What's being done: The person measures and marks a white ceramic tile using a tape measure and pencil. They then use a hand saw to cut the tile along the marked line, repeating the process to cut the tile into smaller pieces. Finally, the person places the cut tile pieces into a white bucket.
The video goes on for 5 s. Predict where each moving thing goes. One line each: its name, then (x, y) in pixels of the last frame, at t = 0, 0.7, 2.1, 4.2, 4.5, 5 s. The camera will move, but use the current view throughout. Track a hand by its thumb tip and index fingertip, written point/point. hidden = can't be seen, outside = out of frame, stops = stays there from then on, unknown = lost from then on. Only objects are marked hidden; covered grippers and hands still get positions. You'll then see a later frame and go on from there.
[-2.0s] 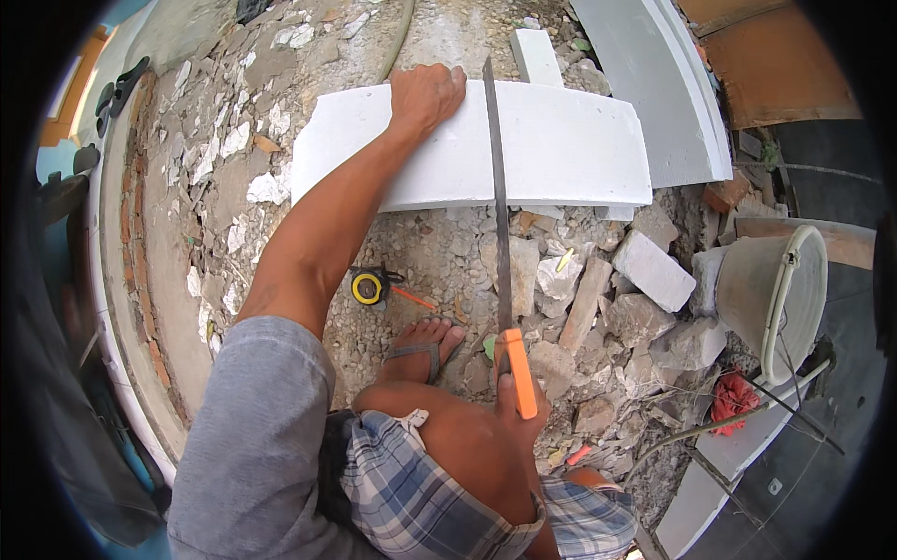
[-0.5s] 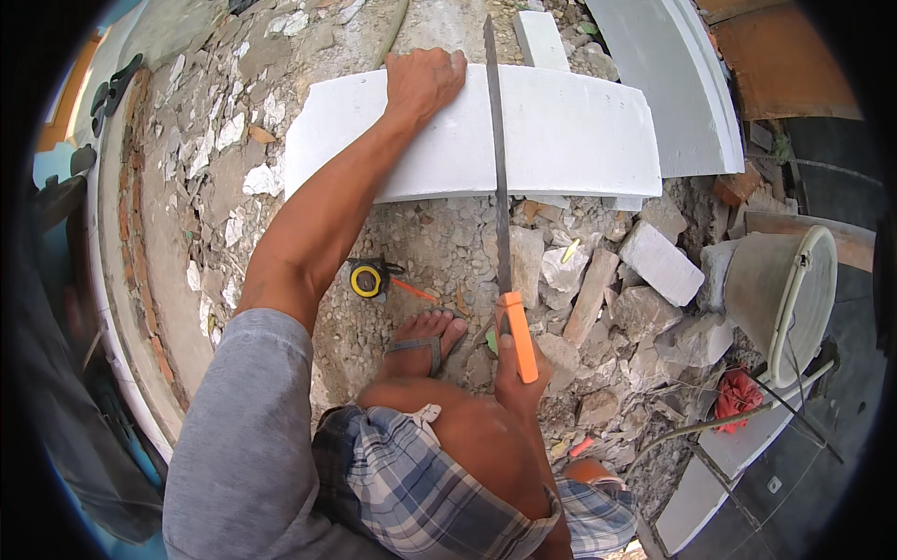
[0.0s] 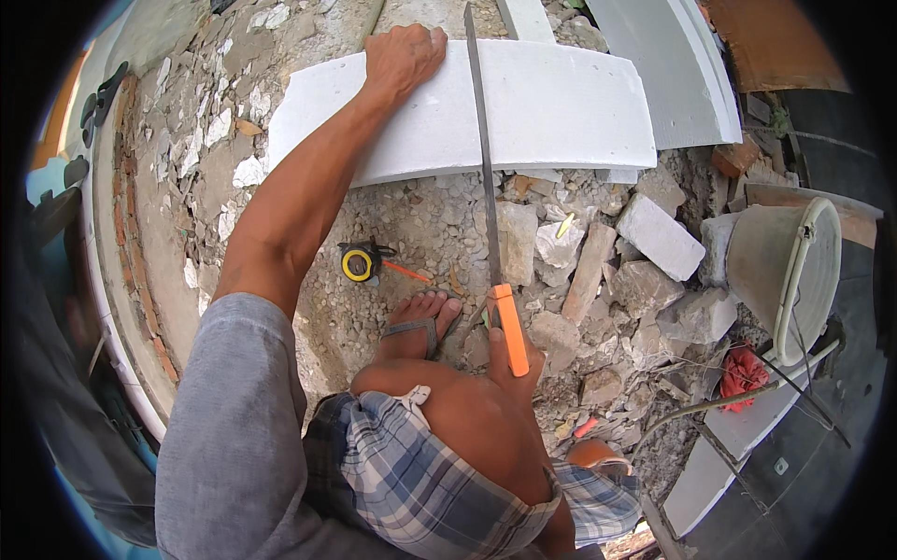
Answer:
hand saw with orange handle: (493, 241) (480, 234) (505, 262) (475, 200) (492, 266) (491, 205)
right hand: (488, 334)/(494, 349) (481, 335)/(486, 348) (516, 371)/(515, 372) (476, 321)/(481, 305) (481, 344)/(468, 344) (503, 303)/(499, 316)

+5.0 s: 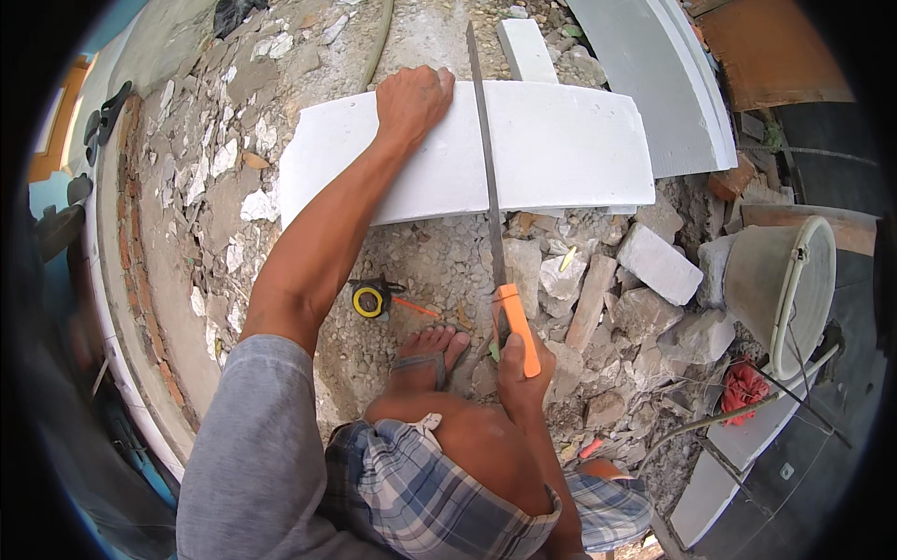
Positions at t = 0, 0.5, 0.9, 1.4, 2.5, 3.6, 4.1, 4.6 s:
hand saw with orange handle: (496, 241) (503, 269) (501, 296) (499, 266) (503, 322) (501, 270) (499, 309) (497, 258)
right hand: (510, 336)/(506, 348) (510, 365)/(509, 379) (505, 389)/(501, 397) (505, 361)/(504, 373) (509, 437)/(510, 443) (507, 366)/(505, 379) (504, 390)/(503, 394) (499, 348)/(499, 354)

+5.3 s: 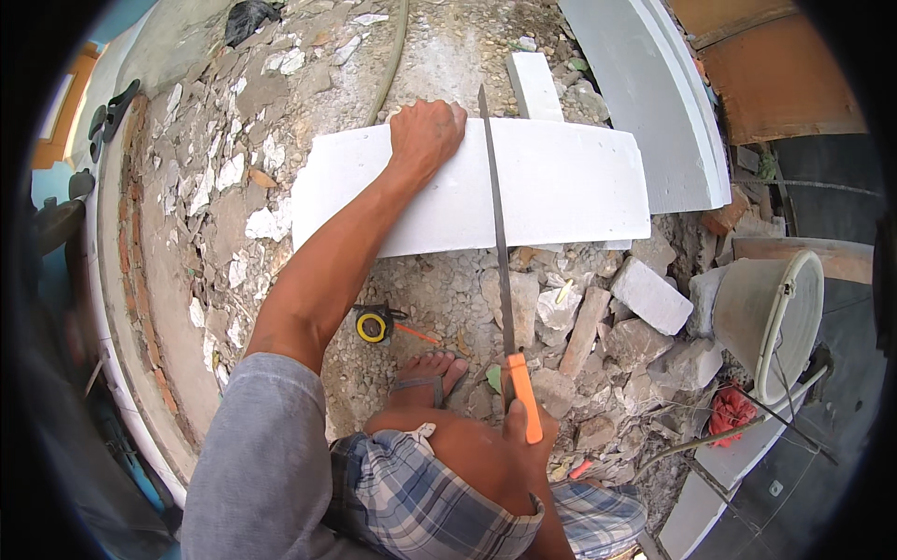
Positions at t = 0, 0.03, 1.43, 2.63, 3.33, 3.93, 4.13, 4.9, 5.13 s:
hand saw with orange handle: (506, 301) (508, 323) (489, 297) (507, 332) (502, 231) (509, 351) (507, 264) (504, 271) (516, 372)
left hand: (456, 105)/(436, 124) (457, 105)/(437, 124) (458, 100)/(430, 111) (461, 157)/(420, 144) (466, 162)/(429, 148) (467, 164)/(434, 134) (476, 166)/(439, 144) (468, 163)/(432, 144) (466, 168)/(430, 145)
right hand: (513, 405)/(510, 418) (513, 428)/(510, 437) (491, 382)/(491, 392) (514, 436)/(513, 439) (516, 330)/(511, 350) (515, 408)/(511, 419) (512, 362)/(507, 379) (515, 374)/(510, 392) (526, 466)/(527, 479)

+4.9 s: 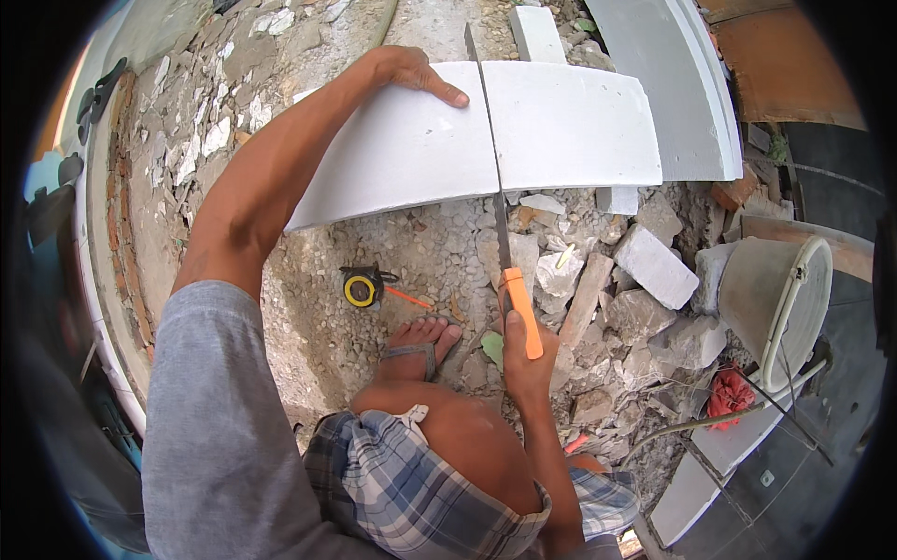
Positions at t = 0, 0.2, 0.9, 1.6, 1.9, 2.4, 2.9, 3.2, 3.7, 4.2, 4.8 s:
hand saw with orange handle: (502, 231) (513, 341) (525, 327) (520, 335) (519, 352) (615, 379) (648, 367) (650, 371) (573, 346) (593, 296) (588, 355)
white lightweight block: (404, 143) (410, 144) (387, 163) outside outside stops
white lightweight block piece: (575, 126) (575, 126) (575, 126) (575, 126) (575, 126) (575, 126) (573, 134) (576, 161) (599, 240) (626, 306) (601, 435)
left hand: (463, 115)/(425, 99) (461, 121)/(424, 99) (407, 138)/(390, 78) outside (465, 14)/outside (557, 84)/(546, 40) (544, 100)/(517, 85) (563, 140)/(527, 127) (559, 223)/(533, 196) (502, 337)/(514, 194) (562, 454)/(612, 371)
right hand: (513, 342)/(507, 362) (522, 441)/(523, 454) (552, 455)/(563, 461) (549, 473)/(559, 448) (548, 493)/(550, 487) (619, 496)/(613, 507) (651, 498)/(640, 505) (639, 489)/(642, 493) (534, 443)/(552, 433) (562, 360)/(594, 351) (579, 437)/(574, 397)

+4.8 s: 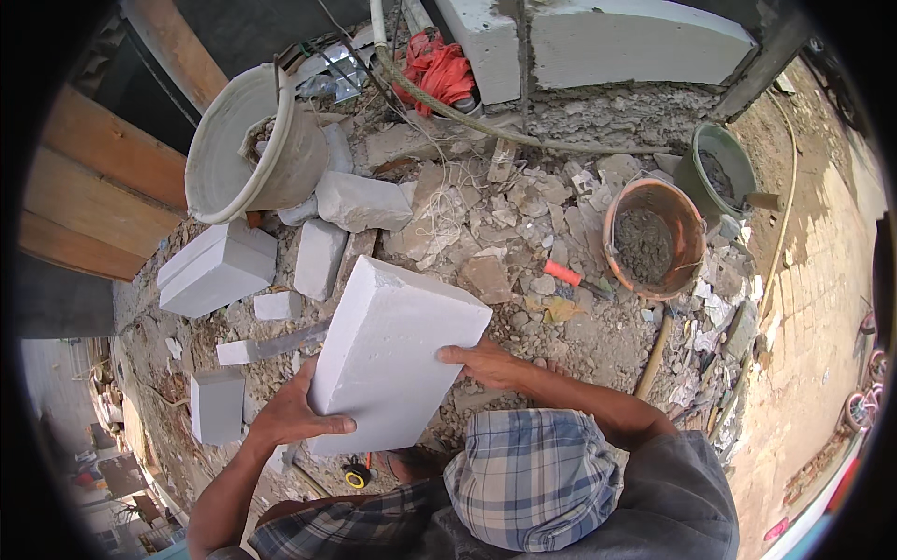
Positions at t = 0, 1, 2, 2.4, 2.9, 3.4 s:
white lightweight block piece: (392, 357) (337, 321) (297, 350) (296, 339) (289, 335) (289, 335)
hammer with wooden handle: (655, 357) (657, 349) (613, 331) (585, 320) (508, 257) (475, 295)
left hand: (355, 432)/(326, 360) (293, 396)/(261, 337) (273, 398)/(264, 353) (279, 354)/(284, 321) (245, 307)/(235, 292) (187, 250)/(180, 239)
right hand: (440, 354)/(434, 336) (635, 374)/(654, 366) (552, 386)/(560, 364) (614, 373)/(620, 348) (542, 294)/(548, 260) (512, 297)/(530, 262)

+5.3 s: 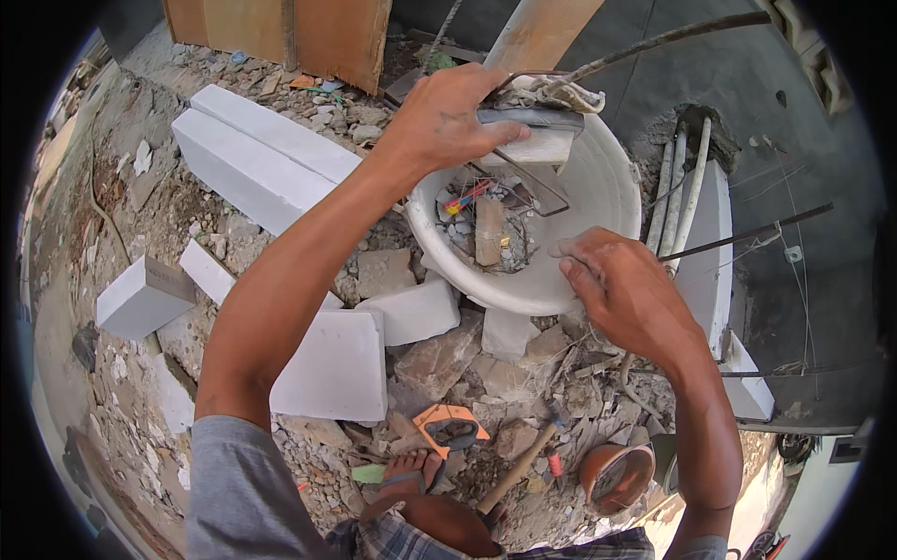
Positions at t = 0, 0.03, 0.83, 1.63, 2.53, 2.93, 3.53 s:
bundle of trowels, rag and metal rod: (535, 123) (540, 116) (539, 98) (533, 100) (510, 179) (509, 192) (516, 195)
small metal nail: hidden hidden hidden hidden (628, 322) (636, 414) (549, 424)
left hand: (525, 135)/(506, 86) (528, 135)/(507, 86) (533, 115)/(493, 78) (524, 117)/(501, 79) (484, 178)/(507, 140) (478, 189)/(519, 153) (549, 419)/(547, 416)
right hand: (568, 264)/(570, 252) (552, 259)/(554, 246) (480, 202)/(488, 198) (468, 203)/(475, 193) (636, 346)/(642, 336) (631, 433)/(628, 428) (549, 439)/(546, 433)

